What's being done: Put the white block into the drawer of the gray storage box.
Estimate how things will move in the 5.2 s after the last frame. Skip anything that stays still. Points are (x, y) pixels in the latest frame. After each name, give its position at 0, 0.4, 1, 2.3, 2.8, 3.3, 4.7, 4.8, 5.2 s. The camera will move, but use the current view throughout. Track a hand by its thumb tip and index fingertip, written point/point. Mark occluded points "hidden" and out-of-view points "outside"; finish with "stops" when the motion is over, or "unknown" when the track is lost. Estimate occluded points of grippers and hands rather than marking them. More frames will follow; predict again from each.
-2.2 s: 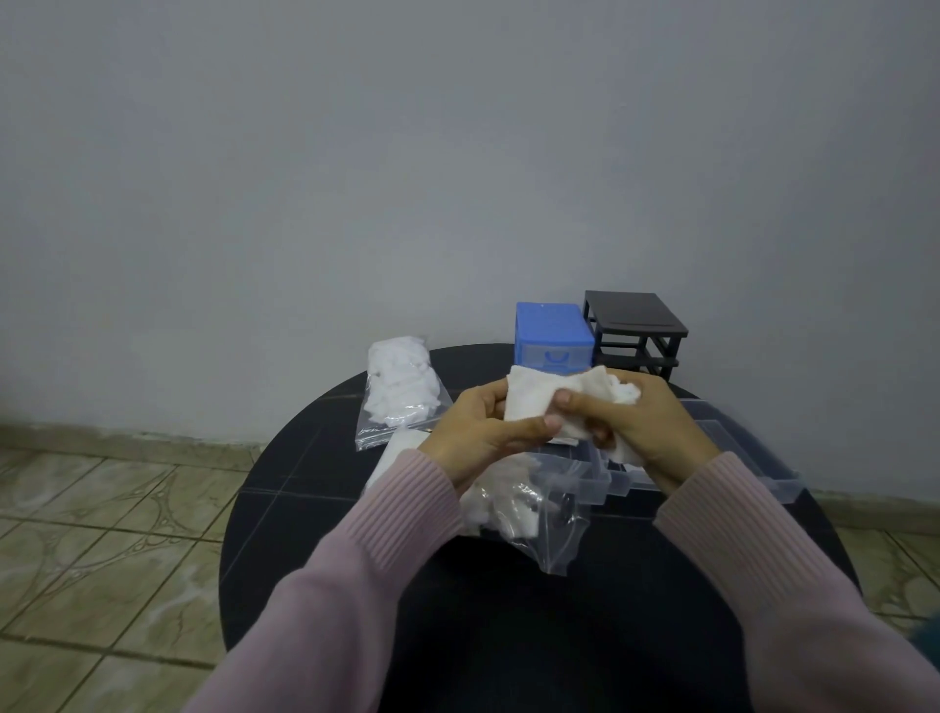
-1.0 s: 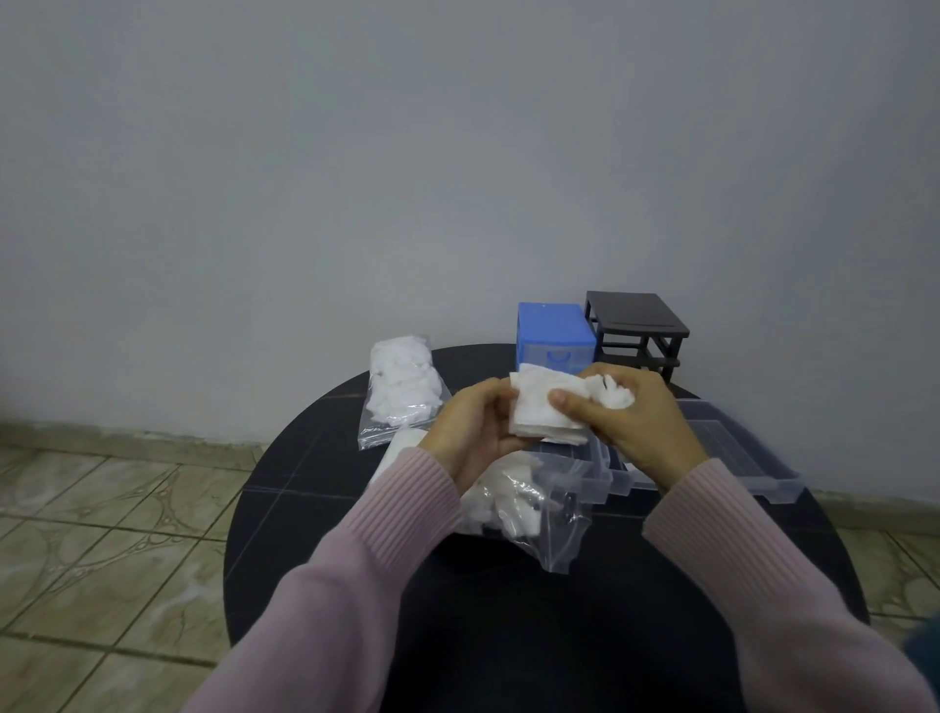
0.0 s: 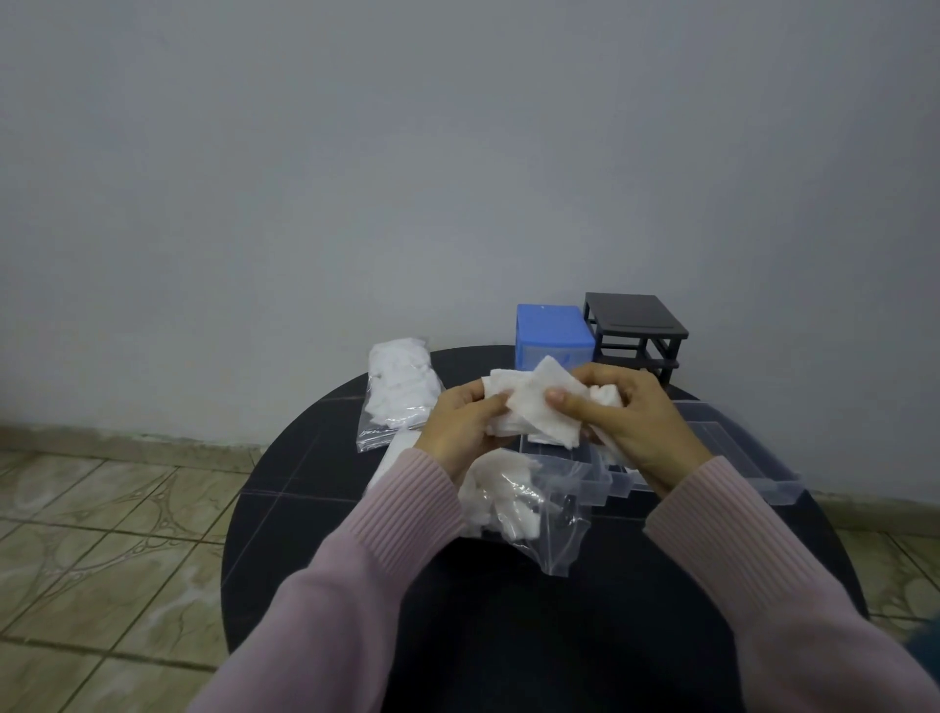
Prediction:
stack of white cotton pads: (517, 403) (540, 414) (521, 405) (529, 414) (542, 417) (534, 408) (516, 402) stops
bunch of loose white cotton pads: (599, 401) (604, 396) (608, 405) (578, 393) (574, 391) (589, 386) (600, 371) (603, 372) (603, 381)
left hand: (515, 397)/(530, 389) (518, 398)/(542, 393) (517, 390)/(530, 392) (529, 394)/(546, 393) (529, 395)/(548, 399) (524, 386)/(540, 390) (506, 389)/(516, 390) stops
right hand: (544, 390)/(548, 398) (544, 393)/(550, 392) (561, 403)/(591, 355) (550, 392)/(568, 359) (536, 402)/(572, 363) (559, 387)/(588, 352) (585, 367)/(564, 349) (569, 366)/(564, 346) (561, 369)/(558, 368)

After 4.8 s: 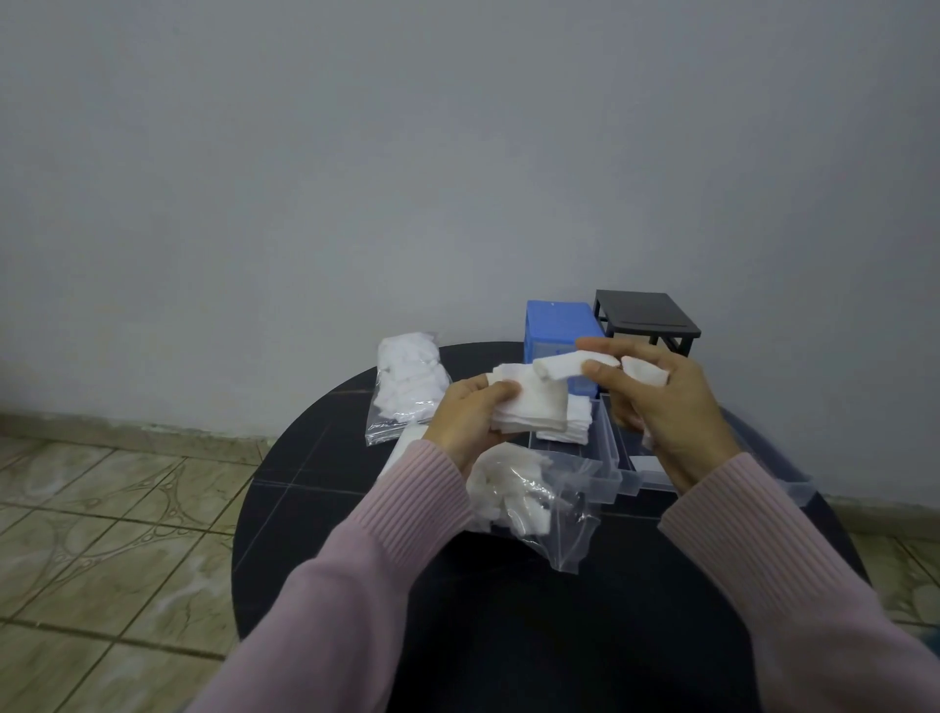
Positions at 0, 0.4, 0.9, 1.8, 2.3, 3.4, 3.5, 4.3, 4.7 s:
stack of white cotton pads: (529, 397) (531, 400) (550, 414) (548, 404) (527, 402) (564, 400) (557, 401) (529, 402) (524, 404)
bunch of loose white cotton pads: (617, 369) (616, 378) (606, 386) (603, 392) (586, 387) hidden hidden hidden hidden
bunch of loose white cotton pads: hidden hidden hidden hidden hidden hidden hidden (521, 498) (549, 495)
left hand: (519, 385)/(530, 385) (521, 388)/(533, 387) (545, 399)/(562, 393) (533, 385)/(553, 387) (516, 382)/(512, 378) (566, 387)/(572, 385) (547, 388)/(558, 384) (522, 391)/(527, 389) (516, 390)/(525, 393)
right hand: (582, 362)/(577, 342) (574, 365)/(571, 363) (562, 365)/(585, 375) (557, 367)/(584, 364) (571, 364)/(575, 353) (566, 367)/(599, 366) (571, 371)/(597, 373) (531, 514)/(530, 485) (550, 500)/(554, 478)

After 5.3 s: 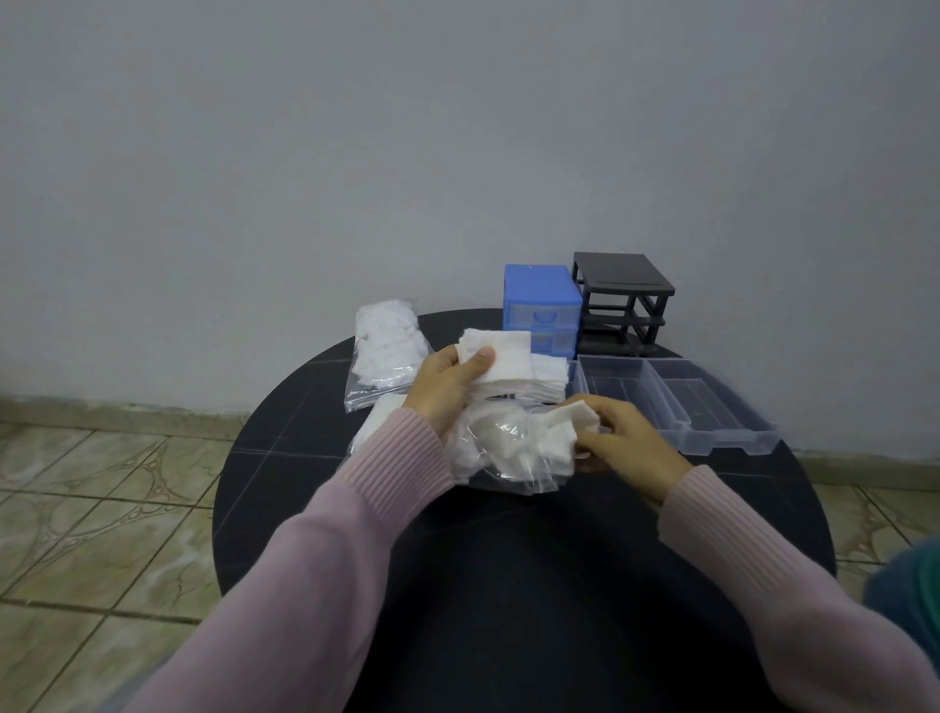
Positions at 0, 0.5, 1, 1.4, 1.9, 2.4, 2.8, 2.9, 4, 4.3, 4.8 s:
stack of white cotton pads: (496, 362) (500, 363) (500, 364) (503, 366) (503, 369) (507, 371) (507, 370) (508, 371) (520, 359) (501, 347) (502, 342)
bunch of loose white cotton pads: (564, 432) (562, 426) (569, 446) (569, 452) (585, 448) (573, 475) (581, 471) (586, 466) (610, 356) (591, 355) (576, 355)
left hand: (491, 349)/(500, 350) (493, 352)/(505, 353) (496, 353)/(504, 354) (497, 354)/(506, 355) (498, 357)/(503, 356) (501, 358)/(506, 358) (502, 360)/(507, 361) (501, 359)/(506, 361) (512, 353)/(516, 345) (497, 339)/(489, 330) (485, 321)/(501, 321)
right hand: (556, 430)/(540, 413) (545, 432)/(540, 414) (559, 438)/(556, 429) (545, 433)/(534, 434) (575, 422)/(576, 415) (556, 472)/(549, 457) (577, 471)/(558, 442) (582, 470)/(561, 436) (582, 358)/(574, 343) (559, 354)/(549, 337) (544, 359)/(538, 341)

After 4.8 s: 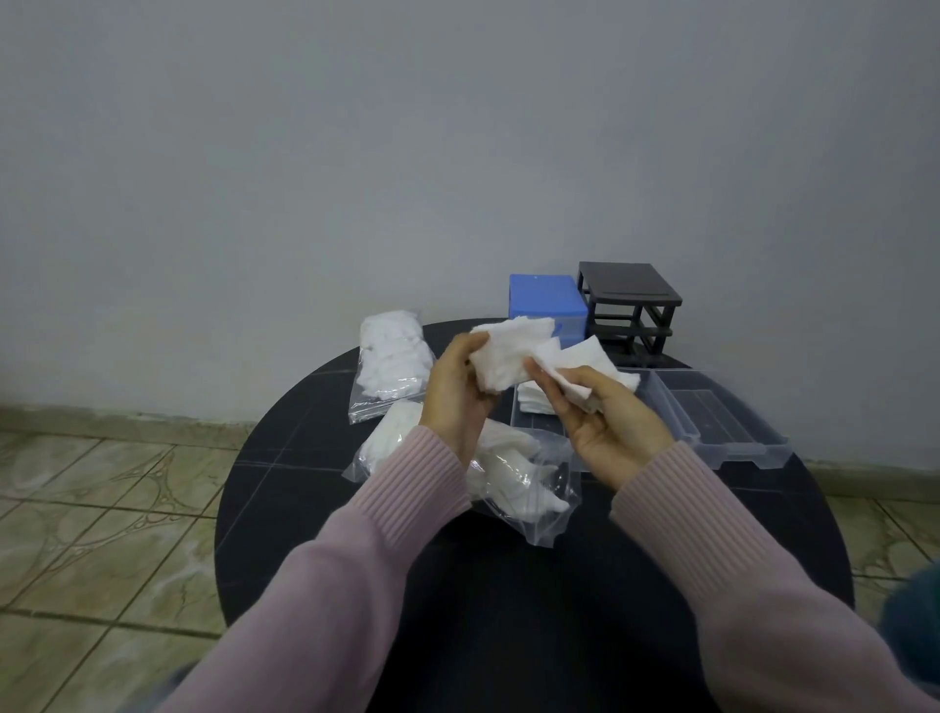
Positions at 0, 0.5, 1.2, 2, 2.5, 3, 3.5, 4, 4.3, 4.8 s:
stack of white cotton pads: (507, 354) (492, 361) (530, 404) (504, 375) (506, 383) (513, 382) (544, 390) (546, 418) (534, 415) (540, 421)
bunch of loose white cotton pads: (582, 368) (566, 366) (575, 373) (591, 345) (570, 368) (577, 362) (593, 373) (573, 391) (571, 404) (574, 403)
left hand: (489, 334)/(505, 332) (493, 349)/(494, 351) (511, 381)/(531, 383) (498, 356)/(502, 367) (511, 367)/(512, 366) (512, 366)/(517, 371) (543, 375)/(517, 376) (531, 396)/(521, 389) (507, 397)/(492, 373) (521, 404)/(498, 401)
right hand: (549, 372)/(543, 354) (545, 363)/(547, 370) (533, 392)/(598, 393) (567, 349)/(565, 351) (556, 377)/(592, 379) (566, 354)/(594, 355) (575, 379)/(596, 369) (569, 402)/(583, 389) (568, 405)/(576, 397) (586, 400)/(589, 391)

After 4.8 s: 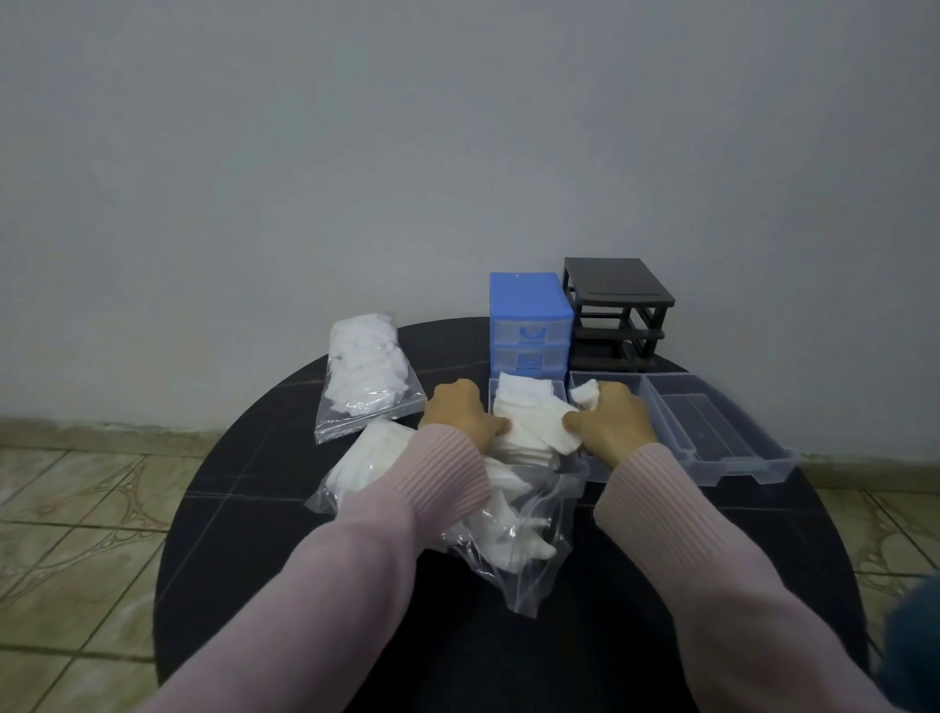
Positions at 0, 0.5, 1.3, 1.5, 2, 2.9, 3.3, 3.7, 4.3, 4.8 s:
bunch of loose white cotton pads: (561, 416) (590, 410) (593, 392) (570, 367) (535, 374) (568, 344) (528, 353) (516, 349) (525, 385) (525, 386)
left hand: (504, 417)/(479, 414) (517, 440)/(532, 424) (513, 416)/(530, 408) (480, 374)/(501, 373) (486, 383)/(516, 379) (520, 363)/(524, 372) (524, 368)/(526, 367) (490, 362)/(502, 363) (502, 390)/(513, 375) (500, 380)/(519, 360)
right hand: (573, 413)/(577, 402) (603, 403)/(611, 390) (604, 391)/(609, 379) (583, 354)/(577, 359) (536, 361)/(536, 356) (537, 357)/(560, 344) (517, 389)/(542, 339) (542, 342)/(529, 345) (535, 393)/(536, 380) (547, 380)/(544, 369)

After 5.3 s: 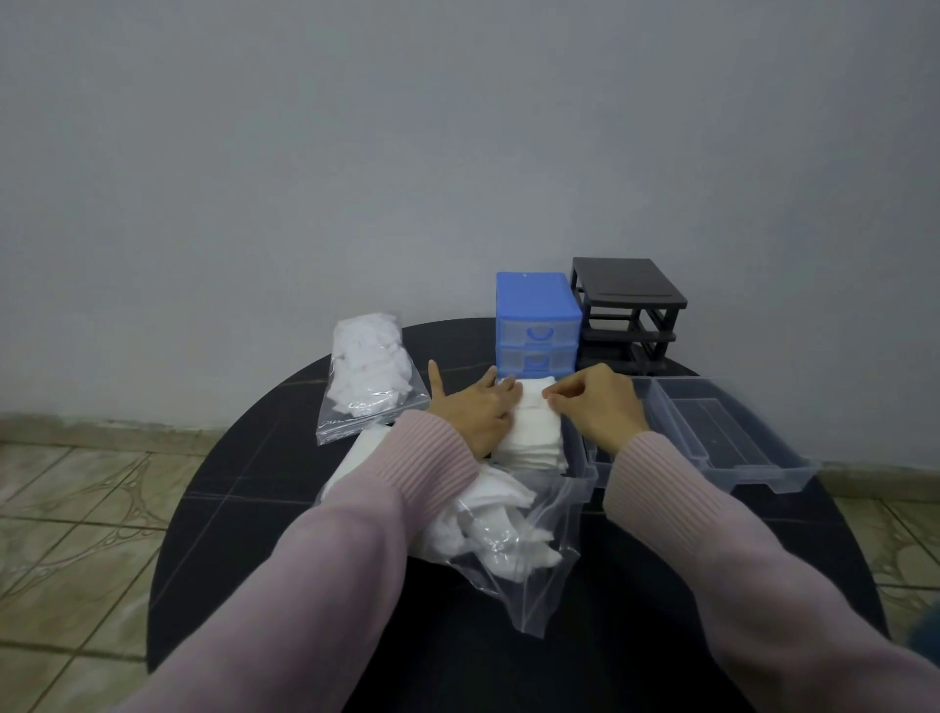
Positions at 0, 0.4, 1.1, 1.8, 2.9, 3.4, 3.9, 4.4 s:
clear zip bag of cotton pads: (466, 519) (466, 519) (439, 500) (440, 480) (444, 467) (448, 469) (449, 459) (460, 468)
left hand: (503, 400)/(515, 374) (489, 416)/(502, 397) (396, 497)/(424, 450) (371, 467)/(411, 463) (441, 486)/(441, 439) (440, 482)/(440, 443) (439, 474)/(439, 431) (487, 508)/(480, 402)
right hand: (548, 391)/(543, 389) (577, 427)/(581, 423) (494, 552)/(496, 487) (479, 475)/(476, 450) (478, 480)/(459, 434) (472, 478)/(461, 430) (503, 447)/(483, 422) (481, 455)/(492, 430)

